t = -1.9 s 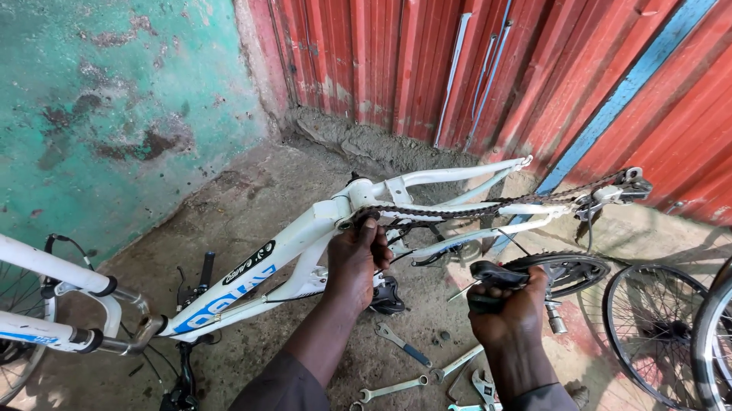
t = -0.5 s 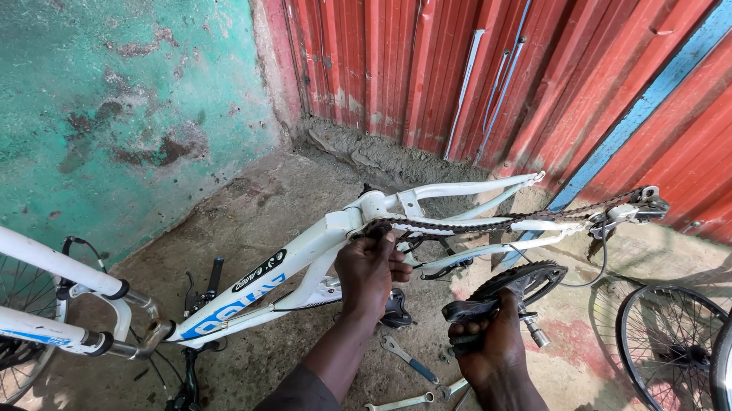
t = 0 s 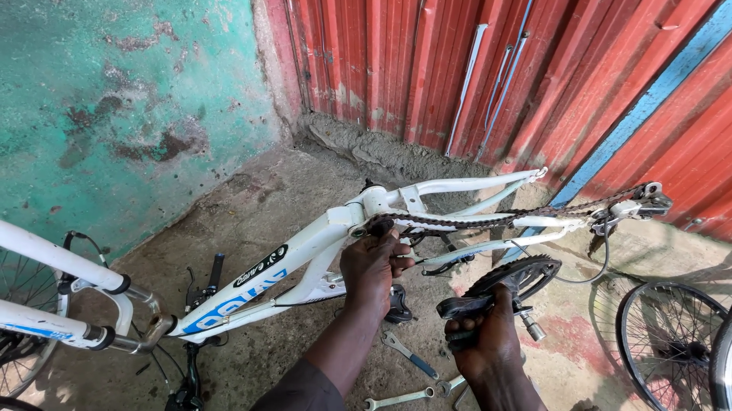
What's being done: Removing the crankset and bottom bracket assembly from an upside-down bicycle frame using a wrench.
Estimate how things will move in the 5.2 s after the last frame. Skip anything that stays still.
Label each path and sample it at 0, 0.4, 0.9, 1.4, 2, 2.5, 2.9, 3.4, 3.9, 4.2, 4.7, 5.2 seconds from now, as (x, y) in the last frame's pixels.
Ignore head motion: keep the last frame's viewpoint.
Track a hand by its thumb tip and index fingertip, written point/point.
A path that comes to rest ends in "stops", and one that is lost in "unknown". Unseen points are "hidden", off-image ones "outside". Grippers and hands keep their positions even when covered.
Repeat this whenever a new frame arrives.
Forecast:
black crankset with chainrings: (509, 285) (464, 284) (408, 290) (370, 305) (367, 296) (346, 316) (323, 338) (323, 316) (312, 353) (321, 353) (332, 336) (313, 347)
silver crank puller tool: (532, 326) (504, 302) (464, 299) (416, 296) (413, 275) (392, 286) (374, 292) (356, 276) (372, 304) (377, 303) (377, 296) (373, 310)
left hand: (397, 230)/(398, 233) (419, 264)/(411, 311) (366, 260)/(401, 265) (335, 248)/(371, 254) (312, 246)/(357, 244) (267, 246)/(319, 272) (268, 247)/(295, 296) (254, 250)/(283, 278) (267, 248)/(291, 297) (275, 248)/(296, 299) (278, 250)/(293, 296) (282, 247)/(296, 299)
right hand: (495, 284)/(481, 300) (466, 291)/(440, 316) (407, 332)/(399, 320) (362, 380)/(387, 320) unknown

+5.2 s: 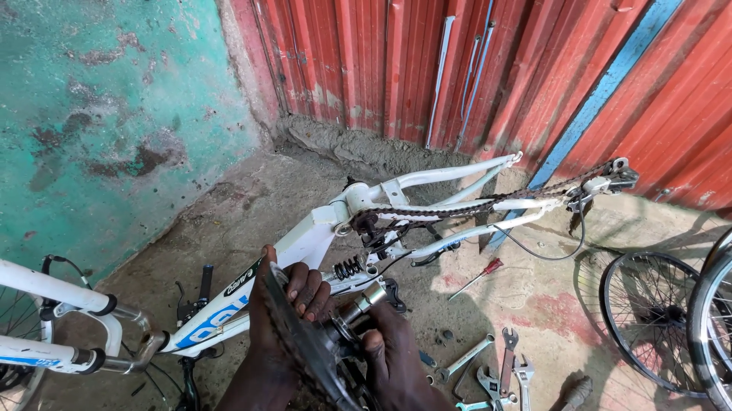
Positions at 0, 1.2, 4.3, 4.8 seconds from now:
black crankset with chainrings: (311, 342) (317, 335) (379, 280) (340, 303)
silver crank puller tool: (366, 301) (362, 295) hidden (385, 282)
left hand: (272, 249)/(290, 299) (264, 240)/(289, 285) (368, 330)/(362, 356) unknown
right hand: (373, 339)/(339, 319) (365, 328)/(354, 330) unknown

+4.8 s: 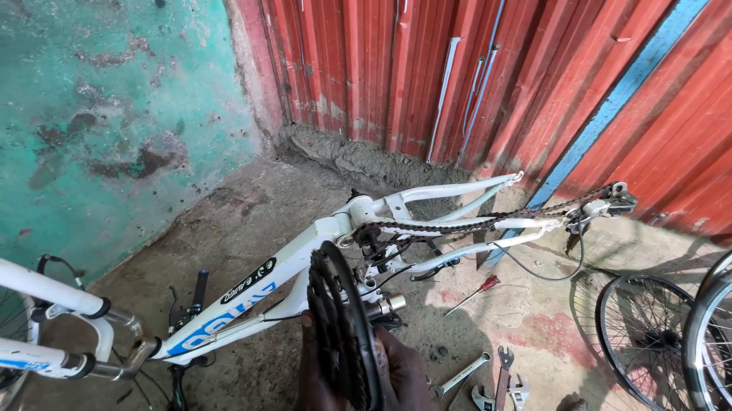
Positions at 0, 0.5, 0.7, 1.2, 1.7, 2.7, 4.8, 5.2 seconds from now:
black crankset with chainrings: (343, 326) (339, 324) (341, 331) (315, 342) (322, 351) (331, 349) (350, 324) (323, 337)
silver crank puller tool: (389, 306) (396, 297) (395, 300) (368, 315) (353, 315) (370, 318) hidden (361, 327)
right hand: (366, 343)/(357, 362) (391, 347)/(382, 345) (377, 348)/(379, 353) (370, 347)/(345, 333) (342, 376)/(320, 359) (362, 352)/(335, 354) outside (342, 339)/(346, 316)

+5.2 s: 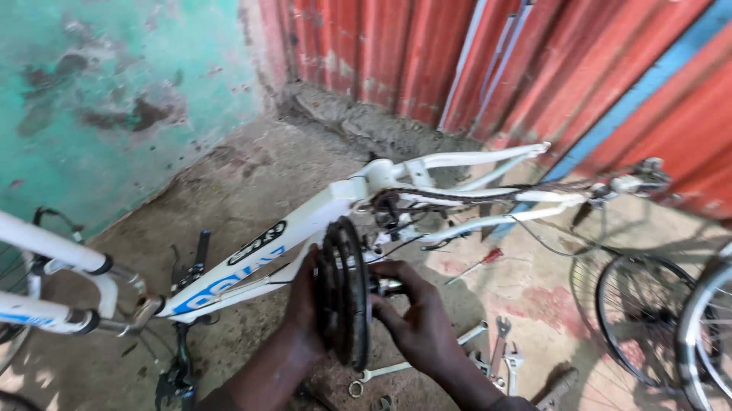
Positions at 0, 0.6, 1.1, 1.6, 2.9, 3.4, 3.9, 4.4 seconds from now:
black crankset with chainrings: (344, 292) (331, 333) (334, 317) (351, 295) (309, 321) (338, 320) (358, 322) (363, 315)
silver crank puller tool: (387, 284) (389, 325) (385, 318) (400, 298) (350, 335) (376, 323) hidden hidden
left hand: (315, 246)/(356, 263) (301, 292)/(341, 309) (306, 287)/(356, 311) (320, 263)/(373, 297) (273, 291)/(333, 323) (300, 286)/(352, 294) (319, 286)/(367, 287) (315, 284)/(367, 282)
right hand: (367, 295)/(369, 273) (391, 329)/(391, 323) (385, 326)/(390, 319) (401, 309)/(402, 296) (321, 359)/(324, 312) (364, 334)/(366, 328) (393, 331)/(371, 284) (393, 334)/(371, 304)

